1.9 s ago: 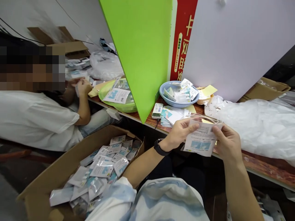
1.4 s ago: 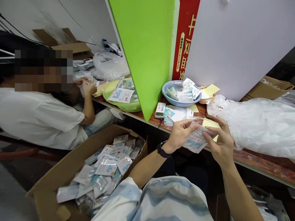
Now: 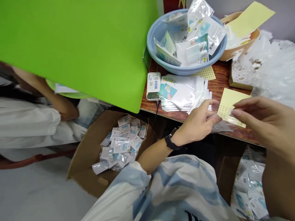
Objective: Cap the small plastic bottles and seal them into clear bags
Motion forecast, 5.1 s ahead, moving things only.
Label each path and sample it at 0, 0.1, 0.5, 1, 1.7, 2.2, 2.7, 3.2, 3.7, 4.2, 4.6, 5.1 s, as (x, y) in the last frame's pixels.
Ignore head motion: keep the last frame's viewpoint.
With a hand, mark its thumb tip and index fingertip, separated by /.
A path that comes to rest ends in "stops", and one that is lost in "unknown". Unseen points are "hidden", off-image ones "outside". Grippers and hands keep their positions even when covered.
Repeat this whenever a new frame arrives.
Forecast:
clear bag with printed card: (219, 125) (219, 130) (219, 116) (224, 111) (226, 63) (235, 52) (193, 87) (184, 120) (208, 137) (216, 194) (202, 193) (205, 205)
white adhesive backing strip: (234, 114) (237, 117) (223, 101) (227, 97) (240, 50) (258, 32) hidden hidden hidden hidden hidden hidden
left hand: (223, 121)/(223, 105) (222, 117)/(221, 115) (219, 111)/(222, 105) (224, 106)/(227, 102) (226, 61)/(237, 48) (239, 41)/(237, 38) (193, 68)/(187, 78) (183, 98)/(182, 104) (214, 115)/(203, 112) (227, 187)/(213, 157) (199, 182)/(195, 161) (197, 193)/(197, 190)
right hand: (228, 115)/(231, 110) (228, 107)/(238, 105) (222, 110)/(223, 105) (228, 100)/(227, 99) (233, 46)/(234, 53) (259, 19)/(254, 28) (250, 29)/(244, 33) (254, 22)/(248, 24) (232, 127)/(217, 117) (249, 174)/(242, 161) (217, 176)/(216, 163) (218, 191)/(220, 186)

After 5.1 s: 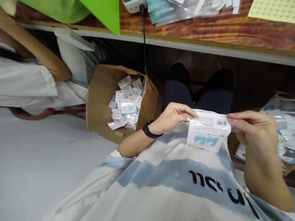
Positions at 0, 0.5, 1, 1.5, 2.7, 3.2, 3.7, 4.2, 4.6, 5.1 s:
clear bag with printed card: (207, 131) (207, 124) (208, 101) (203, 92) (213, 84) outside hidden hidden hidden hidden
left hand: (197, 120)/(198, 117) (194, 113)/(194, 113) (197, 88)/(195, 96) (197, 82)/(190, 87) (194, 63)/(187, 64) unknown
right hand: (226, 118)/(230, 114) (225, 115)/(228, 112) (229, 95)/(226, 97) (218, 88)/(219, 89) (245, 81)/(245, 62) (287, 27)/(265, 7) unknown

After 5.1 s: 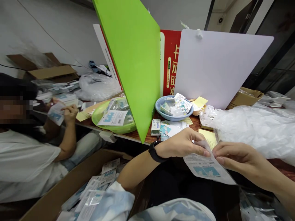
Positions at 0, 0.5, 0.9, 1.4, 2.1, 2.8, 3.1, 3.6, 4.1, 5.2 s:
clear bag with printed card: (206, 164) (206, 160) (202, 158) (202, 157) (204, 157) (203, 154) (203, 155) (204, 158) (201, 157) (204, 157)
left hand: (214, 158)/(210, 158) (217, 154)/(208, 154) (214, 152)/(206, 152) (210, 151)/(203, 151) (211, 151)/(205, 153) (210, 146)/(202, 149) (212, 147)/(200, 151) (208, 150)/(204, 152) (204, 151)/(202, 151) (205, 141)/(203, 145)
right hand: (214, 158)/(213, 166) (214, 153)/(215, 161) (210, 150)/(211, 158) (210, 151)/(211, 158) (214, 154)/(217, 160) (210, 148)/(211, 154) (211, 150)/(208, 156) (211, 151)/(214, 156) (208, 150)/(211, 155) (206, 144)/(209, 149)

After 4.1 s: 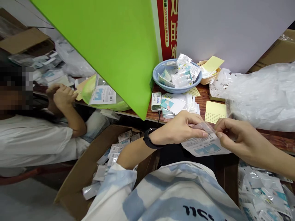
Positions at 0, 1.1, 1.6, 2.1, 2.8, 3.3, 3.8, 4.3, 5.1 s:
clear bag with printed card: (206, 142) (209, 140) (216, 115) (219, 120) (224, 131) (216, 143) (214, 157) (209, 156) (192, 75)
left hand: (212, 138)/(209, 136) (214, 121)/(211, 125) (205, 113)/(205, 111) (217, 120)/(218, 118) (217, 131)/(219, 135) (215, 141)/(215, 141) (221, 155)/(213, 151) (219, 153)/(206, 152) (160, 122)/(163, 140)
right hand: (217, 134)/(220, 140) (215, 125)/(217, 130) (232, 106)/(233, 112) (223, 119)/(219, 114) (224, 130)/(221, 129) (223, 139)/(218, 136) (214, 143)/(221, 147) (207, 136)/(219, 148) (187, 75)/(187, 80)

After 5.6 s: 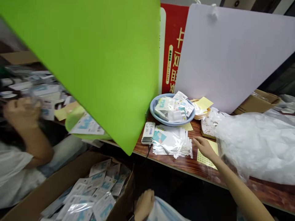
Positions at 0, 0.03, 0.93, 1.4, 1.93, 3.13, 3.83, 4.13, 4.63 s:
pair of small translucent bottles: hidden hidden hidden hidden (192, 160) (160, 179) (168, 167) (174, 164) (189, 168)
left hand: (151, 198)/(154, 201) (151, 192)/(155, 194) unknown
right hand: (192, 138)/(191, 140) (195, 138)/(194, 140) (207, 120)/(209, 117) (208, 121)/(207, 119) (197, 146)/(192, 143) (205, 127)/(207, 127) (207, 125)/(210, 126) (205, 128)/(207, 128) (202, 166)/(197, 162)

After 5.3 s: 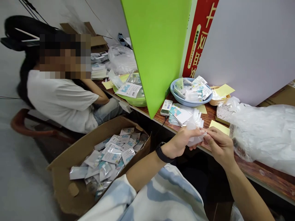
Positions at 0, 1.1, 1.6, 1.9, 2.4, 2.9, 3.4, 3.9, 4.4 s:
pair of small translucent bottles: (195, 136) (199, 141) (199, 133) (205, 136) (203, 137) (210, 140) (208, 136) (209, 136) (205, 125)
left hand: (206, 131)/(202, 137) (208, 134)/(205, 137) (206, 138)/(199, 138) (205, 139)/(201, 138) (202, 137)/(203, 135) (208, 141)/(207, 139) (209, 139)/(207, 136) (211, 137)/(208, 135) (210, 126)/(209, 125)
right hand: (204, 136)/(199, 128) (211, 139)/(210, 137) (219, 130)/(217, 129) (218, 135)/(216, 132) (209, 130)/(213, 136) (223, 104)/(222, 106) (224, 102)/(226, 102) (224, 100)/(225, 101) (230, 108)/(230, 109)

